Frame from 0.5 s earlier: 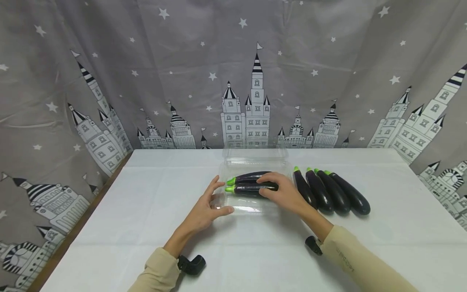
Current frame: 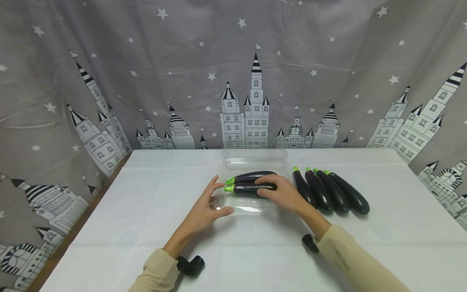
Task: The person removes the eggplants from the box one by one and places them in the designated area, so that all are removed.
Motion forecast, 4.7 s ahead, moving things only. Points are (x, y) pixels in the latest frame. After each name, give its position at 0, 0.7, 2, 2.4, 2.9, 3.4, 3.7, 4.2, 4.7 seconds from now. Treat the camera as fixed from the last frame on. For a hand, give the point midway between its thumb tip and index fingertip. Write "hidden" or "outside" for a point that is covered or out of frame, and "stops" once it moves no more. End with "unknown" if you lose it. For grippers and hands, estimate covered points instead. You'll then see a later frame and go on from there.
dark purple eggplant: (254, 189) (248, 191) (253, 189) (256, 188) (257, 187) (262, 184) (262, 185) (263, 184) (265, 181)
right hand: (248, 186) (244, 198) (244, 194) (246, 190) (246, 190) (249, 185) (249, 185) (251, 184) (253, 180)

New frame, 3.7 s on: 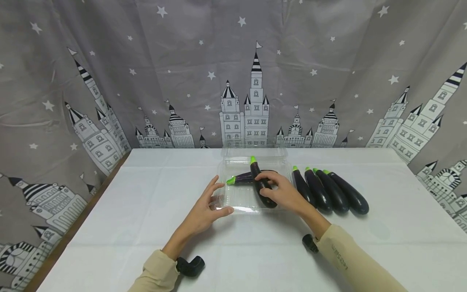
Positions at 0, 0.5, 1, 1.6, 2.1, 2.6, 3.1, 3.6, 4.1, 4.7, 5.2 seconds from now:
dark purple eggplant: (262, 184) (262, 184) (265, 181) (269, 176) (278, 177) (304, 182) (330, 189) (352, 188) (369, 185) (375, 191) (373, 194)
right hand: (249, 185) (251, 183) (253, 180) (258, 175) (267, 176) (293, 182) (318, 188) (340, 186) (354, 183) (359, 186) (358, 190)

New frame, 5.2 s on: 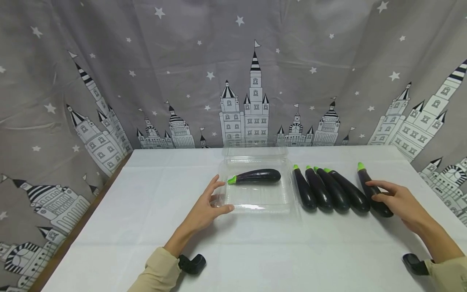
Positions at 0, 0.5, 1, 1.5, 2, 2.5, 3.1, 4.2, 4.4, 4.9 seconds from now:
dark purple eggplant: (374, 192) (373, 195) (371, 196) (369, 196) (368, 193) (366, 191) (366, 193) (364, 192) stops
right hand: (359, 188) (358, 190) (358, 192) (359, 192) (358, 190) (356, 189) (356, 191) (355, 188) (355, 187) (347, 183)

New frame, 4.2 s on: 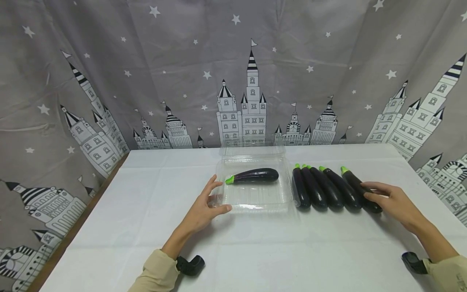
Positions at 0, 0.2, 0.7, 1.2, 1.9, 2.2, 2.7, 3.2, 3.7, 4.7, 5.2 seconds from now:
right hand: (352, 188) (353, 187) (345, 183) (325, 183) (295, 184) (283, 184) (261, 179) (247, 174) (244, 176) (245, 186) (244, 186)

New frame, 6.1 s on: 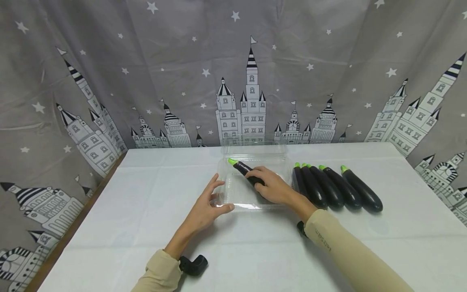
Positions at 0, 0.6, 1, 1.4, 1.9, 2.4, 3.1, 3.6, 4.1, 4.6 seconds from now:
dark purple eggplant: (250, 174) (254, 164) (253, 166) (261, 172) (286, 174) (312, 176) (345, 183) (360, 183) (381, 178) (386, 181)
right hand: (242, 180) (244, 166) (242, 168) (250, 174) (274, 175) (300, 176) (332, 183) (347, 184) (369, 179) (373, 180)

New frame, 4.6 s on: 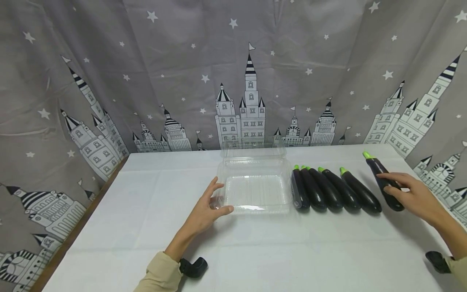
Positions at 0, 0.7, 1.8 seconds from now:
dark purple eggplant: (384, 182) (378, 188) (375, 191)
right hand: (371, 181) (363, 185) (361, 186)

